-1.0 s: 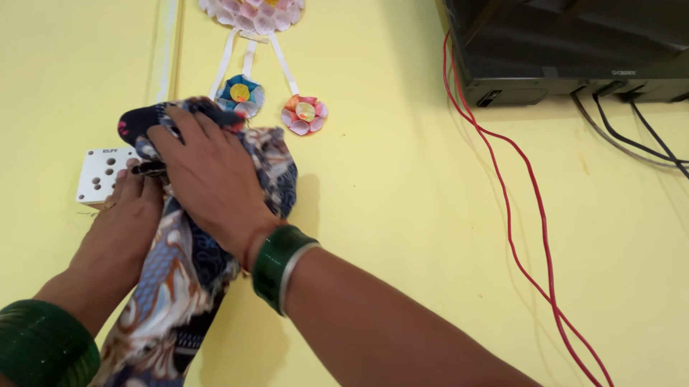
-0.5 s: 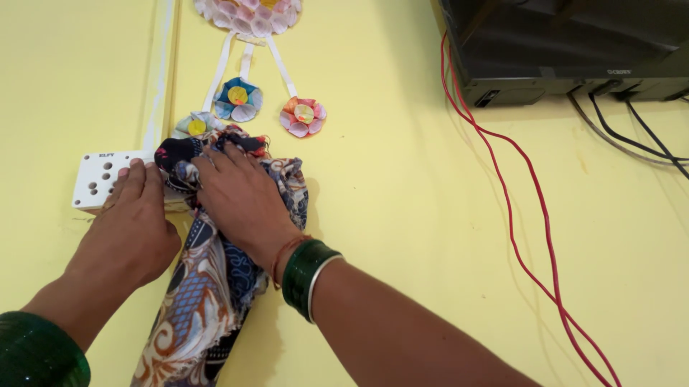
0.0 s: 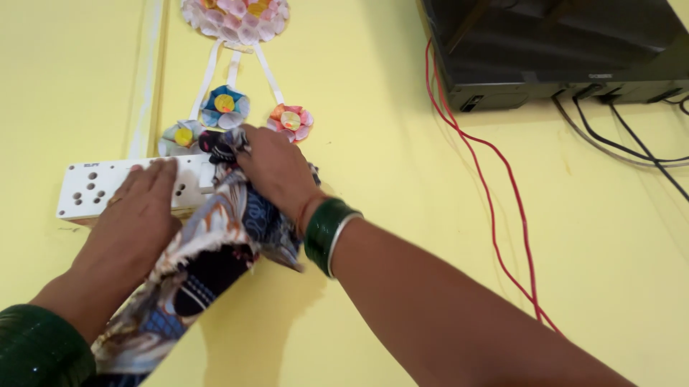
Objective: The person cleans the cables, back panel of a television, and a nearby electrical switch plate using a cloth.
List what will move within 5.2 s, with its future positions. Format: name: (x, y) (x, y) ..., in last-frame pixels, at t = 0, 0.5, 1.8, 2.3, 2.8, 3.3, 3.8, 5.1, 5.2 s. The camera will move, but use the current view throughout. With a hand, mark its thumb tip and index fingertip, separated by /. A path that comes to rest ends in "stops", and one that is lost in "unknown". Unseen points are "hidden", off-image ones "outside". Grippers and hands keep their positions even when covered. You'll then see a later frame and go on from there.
blue patterned cloth: (215, 231) (257, 251) (242, 275) (151, 261) (129, 268) (140, 258) (164, 254) (123, 250) (136, 250)
left hand: (170, 219)/(169, 161) (216, 215)/(217, 163) (185, 236)/(181, 176) (99, 247)/(83, 193) (86, 253)/(79, 193) (82, 250)/(82, 202) (80, 247)/(74, 197) (45, 221)/(32, 165) (40, 217)/(37, 167)
right hand: (239, 157)/(241, 134) (260, 183)/(260, 162) (221, 232)/(216, 212) (119, 218)/(121, 188) (109, 241)/(123, 193) (111, 201)/(110, 186) (110, 243)/(105, 234) (80, 221)/(63, 212) (84, 226)/(48, 215)

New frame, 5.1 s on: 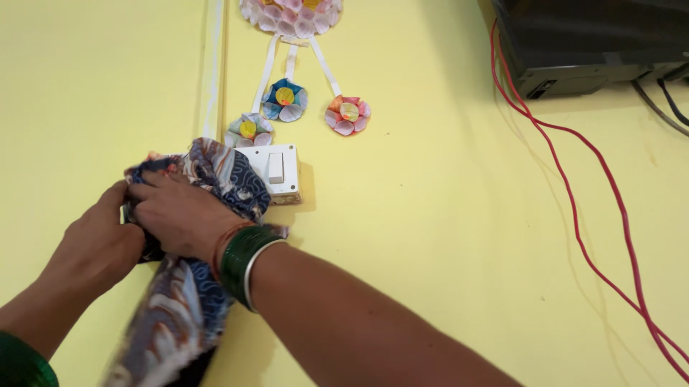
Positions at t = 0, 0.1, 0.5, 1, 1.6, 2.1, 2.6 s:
blue patterned cloth: (194, 258) (204, 258) (200, 270) (182, 265) (193, 283) (224, 264) (232, 279)
left hand: (129, 233)/(116, 184) (125, 230)/(120, 185) (132, 244)/(122, 197) (122, 232)/(98, 183) (126, 266)/(103, 217) (145, 236)/(126, 199) (205, 221)/(201, 191)
right hand: (157, 232)/(143, 224) (161, 236)/(132, 227) (164, 235)/(131, 217) (144, 233)/(136, 187) (139, 263)/(131, 263) (185, 218)/(142, 189) (223, 204)/(236, 203)

